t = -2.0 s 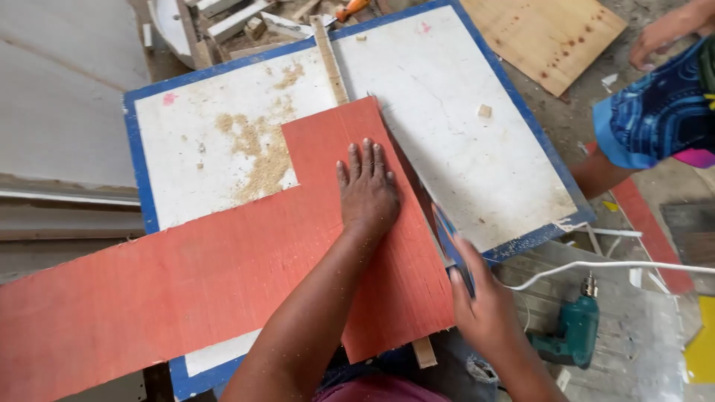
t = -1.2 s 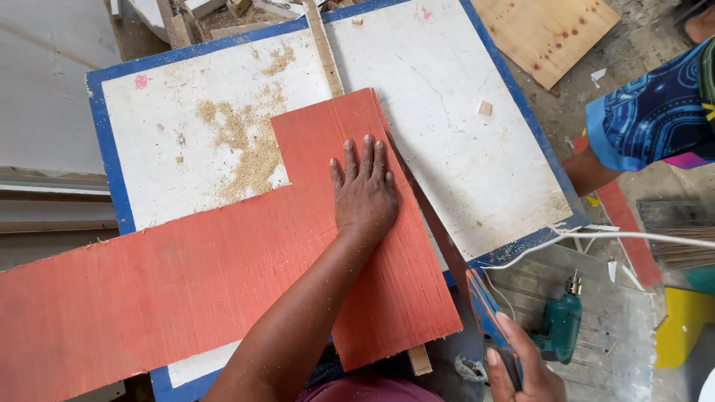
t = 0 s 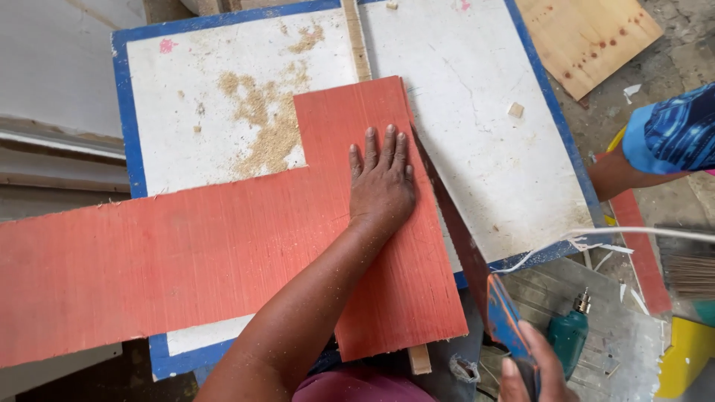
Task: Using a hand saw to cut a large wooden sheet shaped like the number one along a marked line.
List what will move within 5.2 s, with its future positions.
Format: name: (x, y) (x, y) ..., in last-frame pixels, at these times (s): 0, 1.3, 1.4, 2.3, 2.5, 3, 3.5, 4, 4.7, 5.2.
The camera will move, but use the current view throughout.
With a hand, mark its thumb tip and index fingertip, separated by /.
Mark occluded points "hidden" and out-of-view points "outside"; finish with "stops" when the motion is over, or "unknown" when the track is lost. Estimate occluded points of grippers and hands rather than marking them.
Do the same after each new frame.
hand saw with blue and orange handle: (470, 257) (448, 204) (436, 179) (469, 268) (435, 186) (447, 212) (465, 248) (475, 273) (451, 215) (466, 255)
right hand: (504, 355)/(526, 325) (475, 298)/(488, 258) (461, 253)/(470, 212) (498, 376)/(525, 339) (455, 267)/(468, 228) (473, 299)/(485, 258) (499, 344)/(509, 306) (514, 376)/(531, 341) (480, 302)/(490, 262) (500, 353)/(511, 317)

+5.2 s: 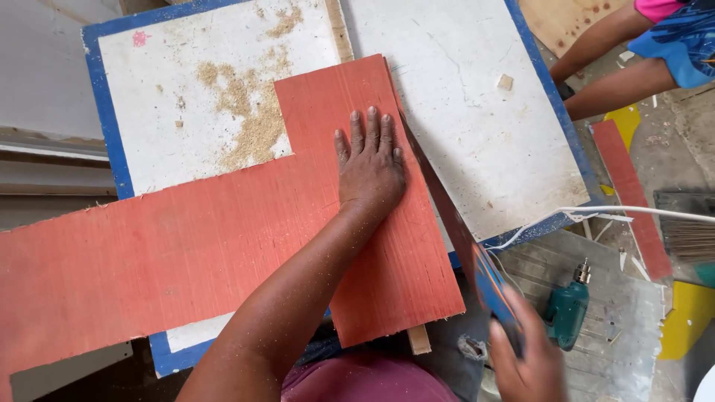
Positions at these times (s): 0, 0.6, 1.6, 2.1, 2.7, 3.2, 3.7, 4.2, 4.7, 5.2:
hand saw with blue and orange handle: (458, 232) (448, 213) (468, 248) (461, 236) (424, 156) (442, 210) (424, 160) (421, 148) (429, 172) (419, 143)
right hand: (495, 327)/(504, 291) (483, 303)/(492, 267) (504, 345)/(527, 307) (498, 333)/(512, 294) (453, 226)/(458, 188) (467, 301)/(468, 255) (445, 232)/(452, 191) (450, 208)/(451, 166) (449, 239)/(452, 199) (443, 202)/(446, 160)

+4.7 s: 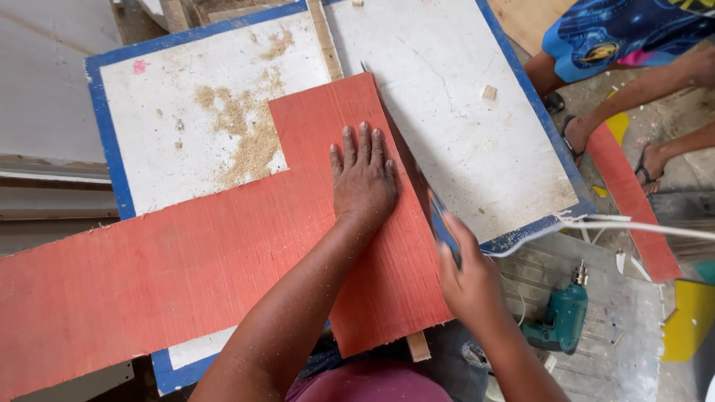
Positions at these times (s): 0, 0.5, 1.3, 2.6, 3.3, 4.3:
hand saw with blue and orange handle: (418, 183) (407, 156) (452, 259) (447, 245) (421, 187) (451, 245)
right hand: (441, 247)/(442, 208) (433, 212)/(433, 171) (484, 339)/(491, 302) (481, 328)/(484, 287) (446, 258)/(451, 220) (482, 323)/(491, 287)

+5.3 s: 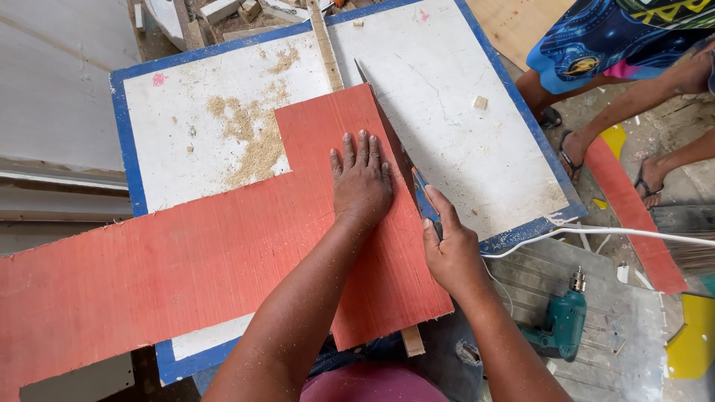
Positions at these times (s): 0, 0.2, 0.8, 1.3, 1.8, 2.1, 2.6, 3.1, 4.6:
left hand: (385, 165)/(373, 139) (384, 165)/(373, 139) (369, 169)/(359, 131) (364, 175)/(358, 133) (368, 163)/(358, 133) (369, 163)/(360, 135) (365, 174)/(359, 134) (369, 162)/(359, 132) (388, 163)/(375, 134)
right hand: (428, 219)/(428, 180) (429, 219)/(429, 180) (428, 221)/(428, 182) (424, 224)/(430, 188) (425, 224)/(429, 188) (425, 225)/(430, 189) (425, 225)/(429, 190) (425, 224)/(429, 189) (417, 227)/(420, 191)

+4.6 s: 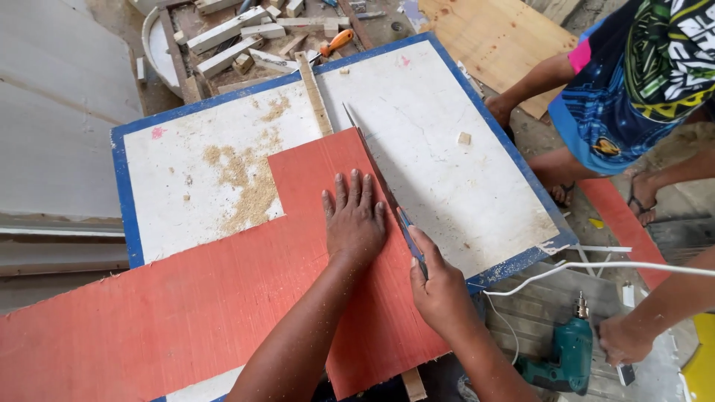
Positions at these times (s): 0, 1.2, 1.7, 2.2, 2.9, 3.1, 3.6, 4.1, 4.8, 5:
hand saw with blue and orange handle: (391, 201) (426, 259) (446, 292) (391, 199) stops
right hand: (411, 265)/(411, 229) (454, 325)/(455, 288) (481, 369)/(493, 332) (417, 254)/(416, 215) (412, 263)/(412, 228) (412, 262)/(413, 227) stops

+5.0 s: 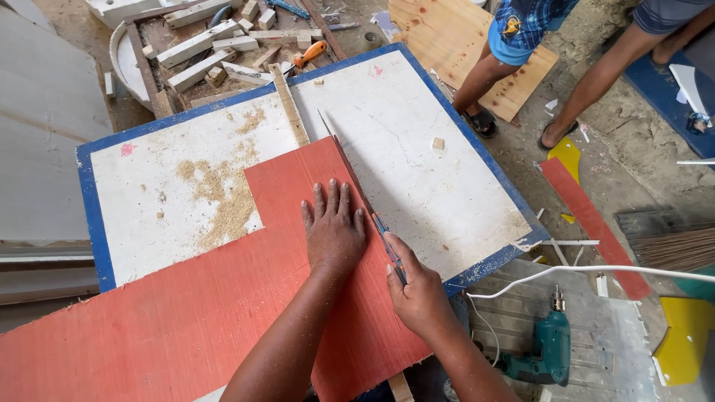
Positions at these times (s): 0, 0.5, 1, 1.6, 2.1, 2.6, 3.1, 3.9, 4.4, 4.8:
hand saw with blue and orange handle: (368, 208) (367, 207) (368, 208) (368, 208) (368, 209) (423, 292) (407, 266) (372, 212) (415, 287) (382, 228)
left hand: (360, 209)/(343, 184) (360, 210)/(344, 184) (360, 210)/(344, 184) (360, 210)/(344, 184) (360, 208)/(343, 183) (360, 210)/(343, 183) (361, 208)/(343, 182) (357, 212)/(344, 199) stops
right hand: (387, 269)/(388, 235) (386, 269)/(387, 235) (386, 270)/(387, 235) (387, 269)/(387, 236) (389, 273)/(397, 231) (459, 363)/(470, 328) (440, 332)/(443, 294) (392, 274)/(393, 237) (448, 358)/(453, 320) (410, 292)/(412, 253)

